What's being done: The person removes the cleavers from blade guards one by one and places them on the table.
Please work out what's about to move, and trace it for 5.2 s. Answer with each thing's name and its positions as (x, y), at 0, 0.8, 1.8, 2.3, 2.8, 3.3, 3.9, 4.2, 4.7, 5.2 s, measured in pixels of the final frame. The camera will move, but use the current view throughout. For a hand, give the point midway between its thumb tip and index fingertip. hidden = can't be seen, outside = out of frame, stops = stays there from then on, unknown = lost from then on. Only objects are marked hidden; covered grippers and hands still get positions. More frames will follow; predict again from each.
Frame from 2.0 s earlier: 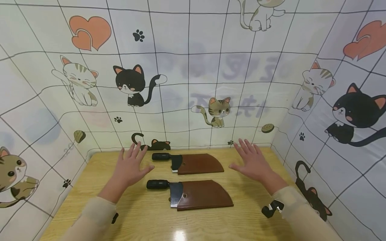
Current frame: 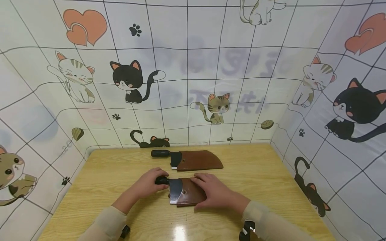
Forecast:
black-handled cleaver: (175, 189) (175, 189) (175, 182) stops
brown leather blade guard: (200, 192) (199, 192) (200, 185) (201, 184) (201, 184) (201, 184) (202, 184) (202, 184) (203, 185) (207, 182)
left hand: (171, 182) (170, 183) (168, 174) (168, 174) (168, 173) (167, 173) (167, 173) (167, 174) (167, 174) (163, 172)
right hand: (194, 193) (192, 192) (194, 185) (194, 184) (195, 183) (195, 184) (195, 184) (195, 184) (196, 184) (200, 182)

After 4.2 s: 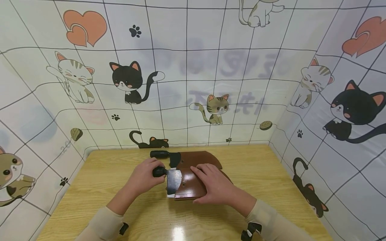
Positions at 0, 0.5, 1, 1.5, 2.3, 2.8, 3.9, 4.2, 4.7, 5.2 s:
black-handled cleaver: (174, 181) (174, 181) (172, 180) (171, 177) (170, 179) (167, 180) (164, 181) (163, 182) (162, 183) (159, 185)
brown leather blade guard: (201, 185) (202, 185) (206, 183) (211, 180) (212, 182) (215, 183) (217, 184) stops
left hand: (166, 174) (166, 175) (162, 173) (160, 170) (159, 170) (156, 172) (153, 173) (152, 174) (151, 175) (148, 176)
right hand: (194, 185) (195, 185) (199, 183) (204, 179) (206, 181) (208, 183) (210, 184) (211, 185) stops

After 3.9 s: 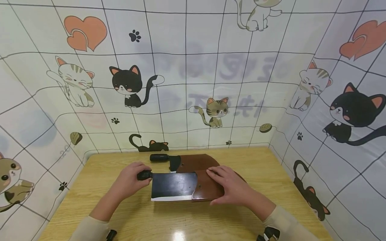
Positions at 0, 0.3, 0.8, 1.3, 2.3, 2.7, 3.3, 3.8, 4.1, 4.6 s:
black-handled cleaver: (164, 185) (163, 186) (162, 187) (159, 188) (152, 189) (149, 190) stops
brown leather blade guard: (218, 187) (219, 187) (219, 188) (220, 187) (225, 185) (228, 186) (227, 190) (224, 192) stops
left hand: (153, 176) (152, 177) (151, 179) (148, 180) (140, 181) (138, 181) (138, 184) stops
right hand: (211, 187) (211, 188) (212, 189) (214, 189) (220, 187) (223, 188) (221, 190) (218, 193) stops

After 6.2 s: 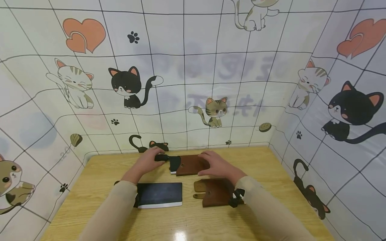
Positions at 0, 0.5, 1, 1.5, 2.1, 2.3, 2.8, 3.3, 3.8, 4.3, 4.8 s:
brown leather blade guard: (198, 165) (198, 165) (198, 165) (193, 165) (194, 163) (194, 164) (196, 164) (200, 164) (201, 164) (201, 163) (207, 163)
right hand: (201, 165) (191, 164) (187, 165) (186, 165) (187, 164) (187, 164) (190, 166) (192, 165) (193, 165) (193, 164) (199, 163)

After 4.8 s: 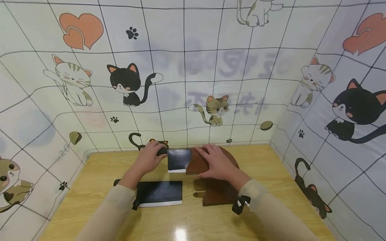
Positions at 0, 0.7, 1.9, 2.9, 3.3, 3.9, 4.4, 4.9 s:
black-handled cleaver: (176, 160) (175, 160) (171, 160) (167, 159) (165, 159) (160, 158) (156, 159) (154, 160)
brown leather blade guard: (207, 163) (207, 163) (213, 162) (217, 160) (219, 159) stops
left hand: (169, 152) (167, 152) (161, 153) (158, 153) (155, 153) (151, 153) (147, 153) (145, 154)
right hand: (199, 162) (199, 162) (204, 162) (208, 162) (210, 161) (212, 160) stops

